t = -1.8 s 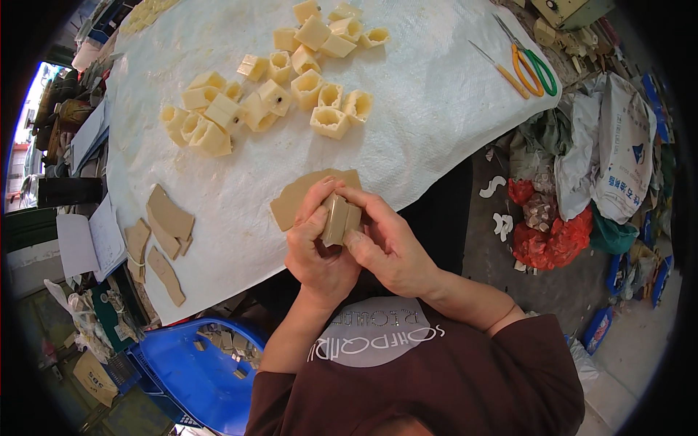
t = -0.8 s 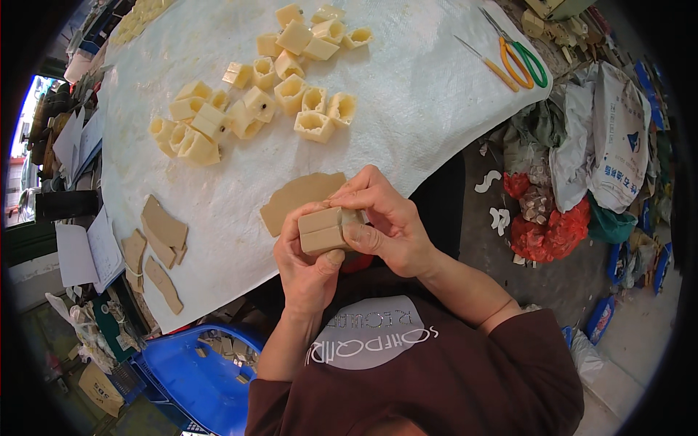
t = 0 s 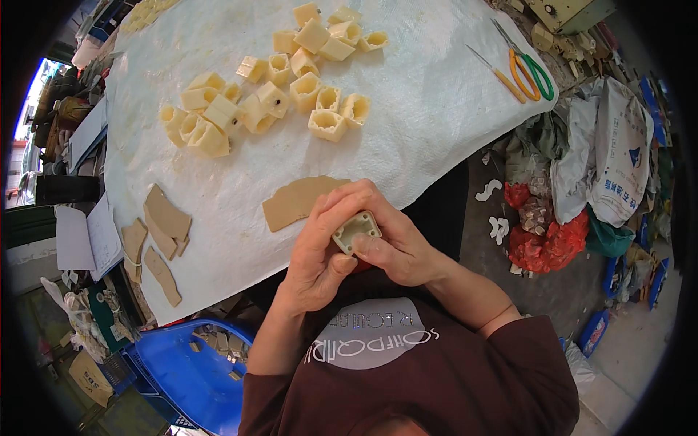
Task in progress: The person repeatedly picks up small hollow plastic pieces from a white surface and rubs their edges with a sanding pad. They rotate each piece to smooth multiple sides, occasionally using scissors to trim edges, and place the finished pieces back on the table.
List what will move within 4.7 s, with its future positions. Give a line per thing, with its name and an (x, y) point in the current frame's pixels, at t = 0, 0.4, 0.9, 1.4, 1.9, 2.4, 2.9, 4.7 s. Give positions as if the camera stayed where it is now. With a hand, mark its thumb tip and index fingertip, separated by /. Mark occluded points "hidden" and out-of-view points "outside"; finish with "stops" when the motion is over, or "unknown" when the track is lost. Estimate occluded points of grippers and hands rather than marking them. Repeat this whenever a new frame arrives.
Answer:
tan leather-covered heel block: (357, 234) (345, 232) (342, 236) (349, 240) (345, 237) (335, 217) (351, 208) (368, 249)
left hand: (358, 270)/(362, 196) (340, 249)/(356, 207) (322, 233)/(349, 203) (326, 230)/(336, 183) (314, 223)/(331, 176) (334, 241)/(297, 170) (347, 229)/(345, 185) (356, 244)/(377, 222)
right hand: (352, 245)/(333, 216) (366, 230)/(333, 212) (351, 251)/(336, 220) (348, 257)/(330, 217) (345, 247)/(338, 224) (352, 233)/(338, 192) (364, 223)/(356, 201) (364, 225)/(351, 232)

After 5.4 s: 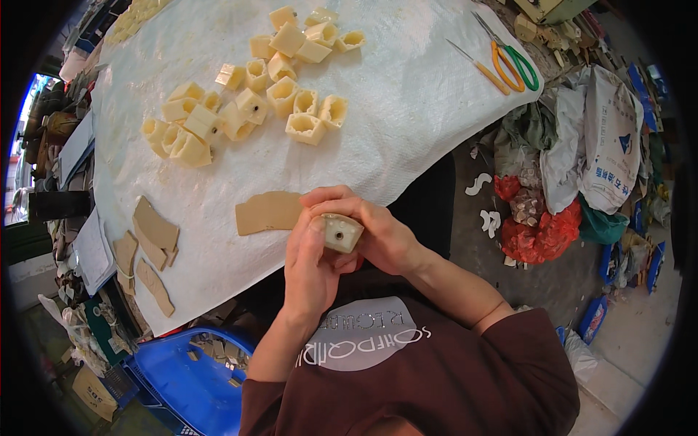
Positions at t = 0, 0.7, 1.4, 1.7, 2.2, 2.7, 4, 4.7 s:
tan leather-covered heel block: (340, 233) (330, 247) (324, 247) (297, 247) (205, 355) hidden hidden hidden
cream hollow plastic heel block: (305, 129) (305, 129) (305, 129) (305, 129) (305, 129) (305, 129) (302, 118) (249, 158)
cream hollow plastic heel block: (333, 111) (333, 111) (333, 111) (333, 111) (333, 111) (333, 111) (329, 110) (345, 128)
curved tan leather piece: (274, 213) (274, 213) (274, 213) (274, 213) (258, 214) (275, 217) (361, 138) (379, 131)
left hand: (314, 221)/(343, 211) (285, 225)/(327, 213) (287, 222)/(324, 215) (260, 234)/(297, 231) (208, 352)/(202, 346) (197, 348)/(187, 344) (307, 143)/(315, 120) (263, 172)/(252, 132)
right hand: (357, 214)/(316, 218) (322, 223)/(311, 235) (323, 231)/(299, 231) (315, 219)/(296, 206) (271, 238)/(263, 220) (295, 223)/(284, 220) (356, 141)/(353, 124) (374, 131)/(370, 126)

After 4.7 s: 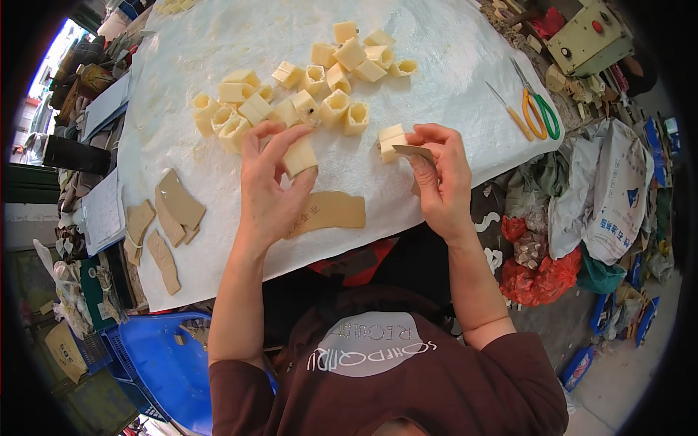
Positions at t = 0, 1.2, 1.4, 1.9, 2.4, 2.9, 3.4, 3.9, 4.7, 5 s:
cream hollow plastic heel block: (298, 155) (336, 257) (336, 258) (342, 255) (347, 251) (330, 228) (334, 242) (345, 260) (355, 263) (355, 237)
curved tan leather piece: (416, 155) (370, 254) (370, 254) (368, 245) (372, 242) (355, 213) (379, 232) (393, 226) (384, 236) (383, 227)
left hand: (307, 171)/(306, 131) (351, 275)/(345, 234) (350, 275)/(346, 233) (342, 273)/(347, 233) (358, 266)/(355, 229) (344, 250)/(327, 208) (340, 265)/(331, 244) (354, 284)/(346, 264) (361, 284)/(354, 272) (373, 264)/(333, 216)
right hand: (417, 154)/(414, 149) (357, 263)/(368, 249) (360, 260)/(368, 251) (363, 248)/(367, 232) (368, 251)/(369, 231) (366, 267)/(370, 214) (373, 252)/(369, 227) (372, 243)/(370, 237) (368, 255)/(374, 244) (372, 240)/(381, 226)

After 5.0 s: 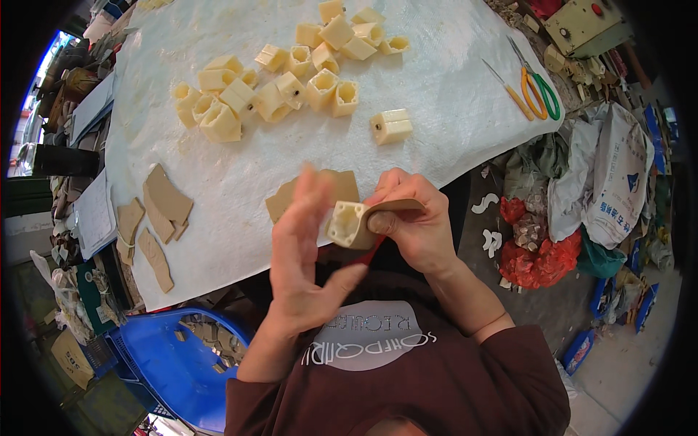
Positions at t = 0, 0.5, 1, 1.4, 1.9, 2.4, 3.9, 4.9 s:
cream hollow plastic heel block: (348, 225) (343, 244) (337, 227) (342, 234) (342, 239) (347, 237) (346, 227) (345, 230)
curved tan leather piece: (378, 213) (369, 236) (365, 222) (351, 222) (350, 227) (349, 237) (346, 227) (342, 229)
left hand: (368, 253)/(323, 202) (360, 266)/(342, 227) (371, 238)/(330, 196) (365, 248)/(338, 204) (364, 246)/(343, 211) (368, 248)/(339, 224) (365, 225)/(336, 224) (362, 255)/(331, 204)
right hand: (366, 227)/(376, 212) (364, 229)/(369, 223) (362, 223)/(371, 216) (354, 240)/(370, 233) (352, 258)/(371, 235) (363, 235)/(374, 232) (355, 239)/(345, 210) (373, 243)/(356, 206)

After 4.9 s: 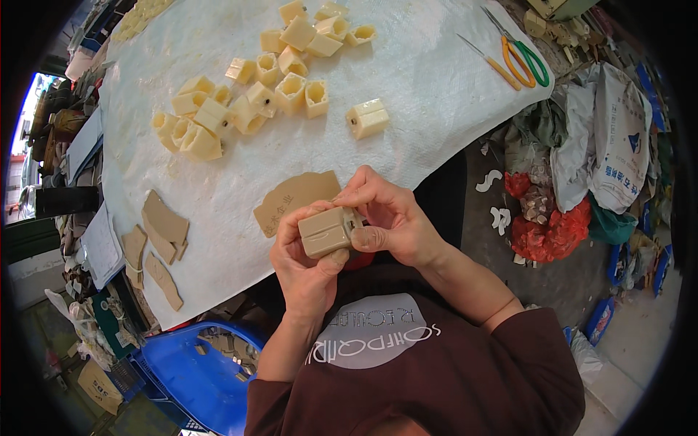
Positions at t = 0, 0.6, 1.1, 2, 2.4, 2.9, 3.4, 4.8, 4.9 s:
cream hollow plastic heel block: (328, 232) (340, 245) (349, 236) (330, 242) (328, 241) (335, 253) (334, 240) (331, 245) (332, 247)
curved tan leather piece: (325, 232) (349, 253) (347, 225) (328, 231) (326, 230) (342, 262) (330, 231) (331, 234) (331, 236)
left hand: (348, 256)/(313, 207) (340, 276)/(339, 192) (353, 255)/(350, 197) (300, 228)/(336, 194) (300, 223)/(337, 189) (303, 223)/(341, 191) (343, 251)/(340, 202) (300, 221)/(315, 181) (303, 221)/(313, 178)
right hand: (357, 242)/(336, 207) (360, 263)/(319, 219) (346, 235)/(324, 217) (342, 253)/(327, 223) (338, 254)/(327, 218) (341, 257)/(326, 243) (353, 239)/(327, 219) (340, 221)/(319, 223) (340, 229)/(317, 230)

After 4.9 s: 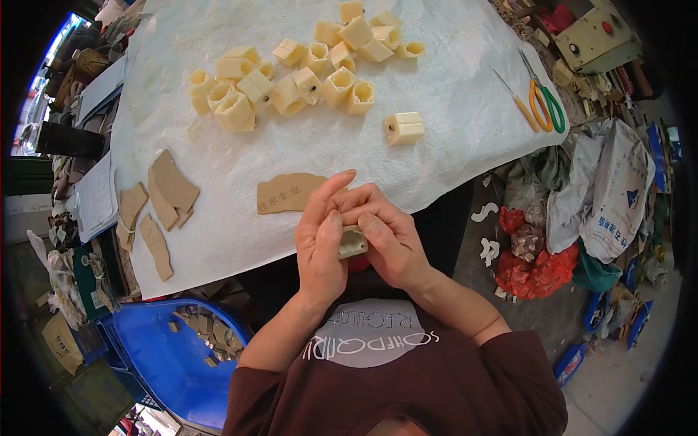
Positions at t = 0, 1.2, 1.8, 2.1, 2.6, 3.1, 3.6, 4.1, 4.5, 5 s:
cream hollow plastic heel block: (352, 242) (355, 212) (348, 216) (362, 245) (371, 260) (367, 247) (368, 238) (359, 237) (210, 294) (198, 332)
curved tan leather piece: (353, 231) (356, 198) (348, 203) (365, 233) (374, 263) (369, 251) (370, 242) (362, 244) (210, 297) (198, 332)
curved tan leather piece with printed characters: (294, 193) (294, 193) (294, 193) (294, 193) (294, 193) (294, 193) (294, 193) (294, 193) (288, 192) (280, 195)
left hand: (331, 211)/(344, 173) (333, 215)/(355, 187) (337, 222)/(342, 192) (351, 247)/(364, 217) (360, 244)/(370, 217) (357, 241)/(376, 222) (351, 211)/(375, 203) (335, 220)/(356, 196) (205, 298)/(204, 284) (202, 326)/(196, 320)
right hand: (364, 225)/(341, 223) (369, 221)/(362, 202) (362, 225)/(358, 196) (370, 210)/(352, 209) (358, 233)/(362, 242) (367, 230)/(346, 227) (378, 222)/(345, 211) (371, 230)/(339, 214) (310, 222)/(312, 208) (304, 201)/(301, 198)

